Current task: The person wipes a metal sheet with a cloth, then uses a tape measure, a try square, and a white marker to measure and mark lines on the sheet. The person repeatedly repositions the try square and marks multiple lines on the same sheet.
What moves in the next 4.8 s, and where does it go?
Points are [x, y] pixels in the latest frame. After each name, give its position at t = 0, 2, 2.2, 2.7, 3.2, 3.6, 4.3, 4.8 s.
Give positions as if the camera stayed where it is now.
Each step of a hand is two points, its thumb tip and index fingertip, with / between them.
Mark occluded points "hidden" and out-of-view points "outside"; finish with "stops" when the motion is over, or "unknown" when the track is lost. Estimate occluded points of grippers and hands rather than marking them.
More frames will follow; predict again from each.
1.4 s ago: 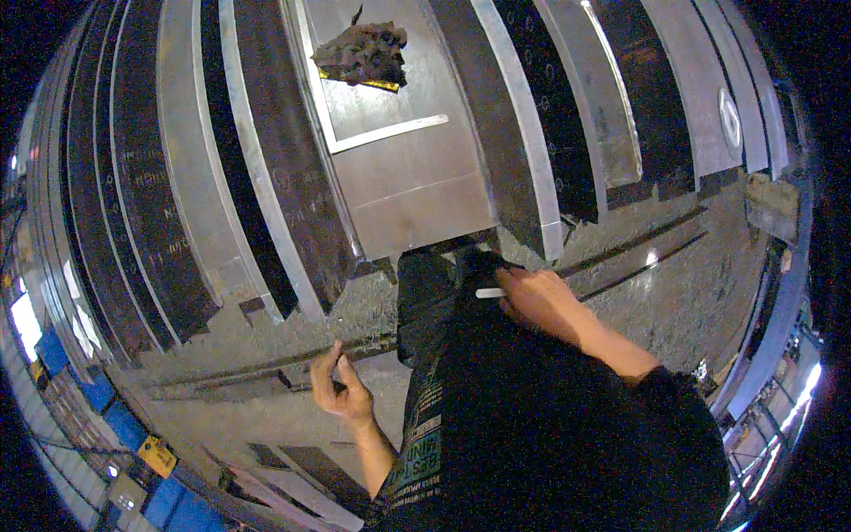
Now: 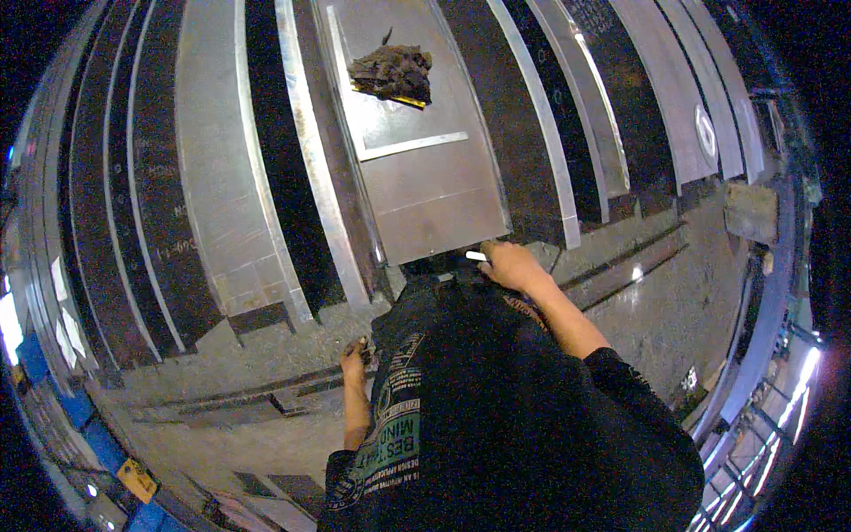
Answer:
white chalk marker: [476, 255] [227, 391] [213, 410] [156, 400] [220, 369] [346, 412] [406, 410] [428, 419]
left hand: [362, 339]/[362, 340] [349, 419]/[351, 413] [316, 429]/[319, 424] [237, 434]/[242, 428] [195, 391]/[200, 391] [198, 356]/[203, 356] [268, 328]/[275, 315] [403, 109]/[402, 104]
right hand: [482, 265]/[489, 252] [232, 403]/[235, 385] [216, 419]/[218, 406] [159, 408]/[159, 395] [216, 380]/[229, 371] [341, 410]/[344, 413] [390, 400]/[389, 399] [424, 415]/[420, 415]

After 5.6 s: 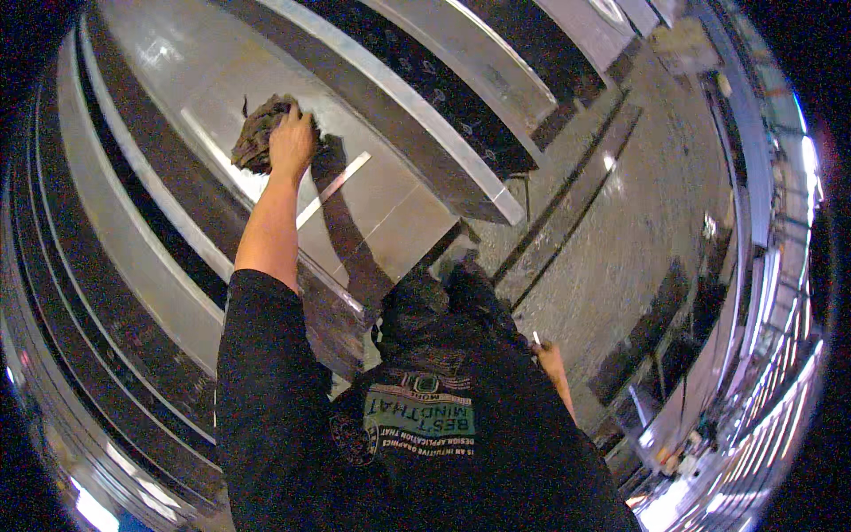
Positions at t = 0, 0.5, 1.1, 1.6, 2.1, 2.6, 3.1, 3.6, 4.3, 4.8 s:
white chalk marker: [537, 339] [481, 308] [357, 239] [330, 267] [320, 253] [320, 257] [323, 259] [324, 260] [325, 261] [325, 271]
tape measure with yellow blade: [318, 177] [346, 215] [357, 250] [359, 285] [358, 284] [359, 285] [359, 284] [360, 286] stops
left hand: [302, 127]/[300, 115] [368, 229]/[355, 239] [426, 273]/[408, 279] [382, 301]/[376, 310] [380, 307]/[378, 315] stops
right hand: [531, 343]/[533, 347] [475, 209]/[467, 206] [374, 228]/[357, 228] [328, 255]/[318, 264] [320, 245]/[303, 254] [323, 250]/[309, 258] [326, 253]/[311, 257] [327, 255]/[314, 262] [328, 257]/[314, 264] [333, 267]/[318, 266]

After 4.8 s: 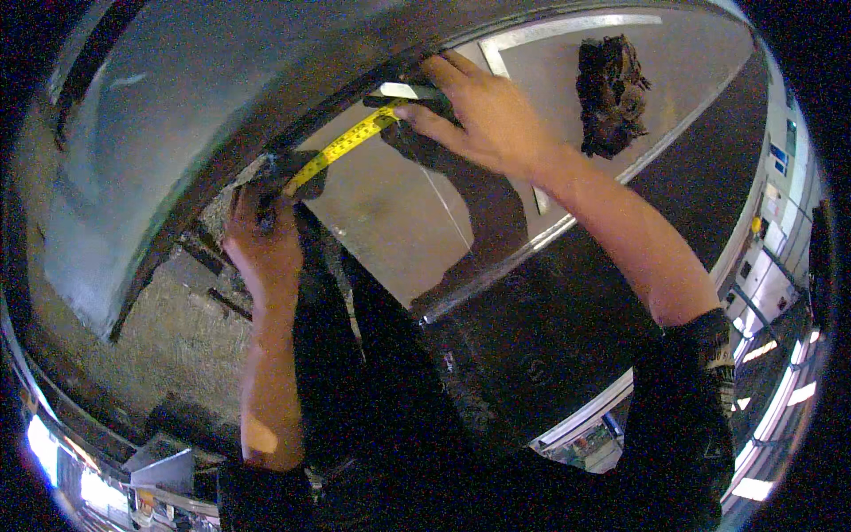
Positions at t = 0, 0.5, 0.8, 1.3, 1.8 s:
white chalk marker: [403, 90] [346, 162] [345, 163] [351, 166] [439, 174]
tape measure with yellow blade: [328, 156] [330, 153] [332, 153] [340, 151] [347, 149]
left hand: [281, 195]/[275, 184] [286, 187]/[276, 182] [290, 185]/[278, 175] [296, 188]/[287, 179] [307, 183]/[295, 176]
right hand: [411, 112]/[415, 79] [359, 176]/[375, 156] [355, 181]/[373, 163] [360, 185]/[376, 168] [447, 190]/[449, 153]

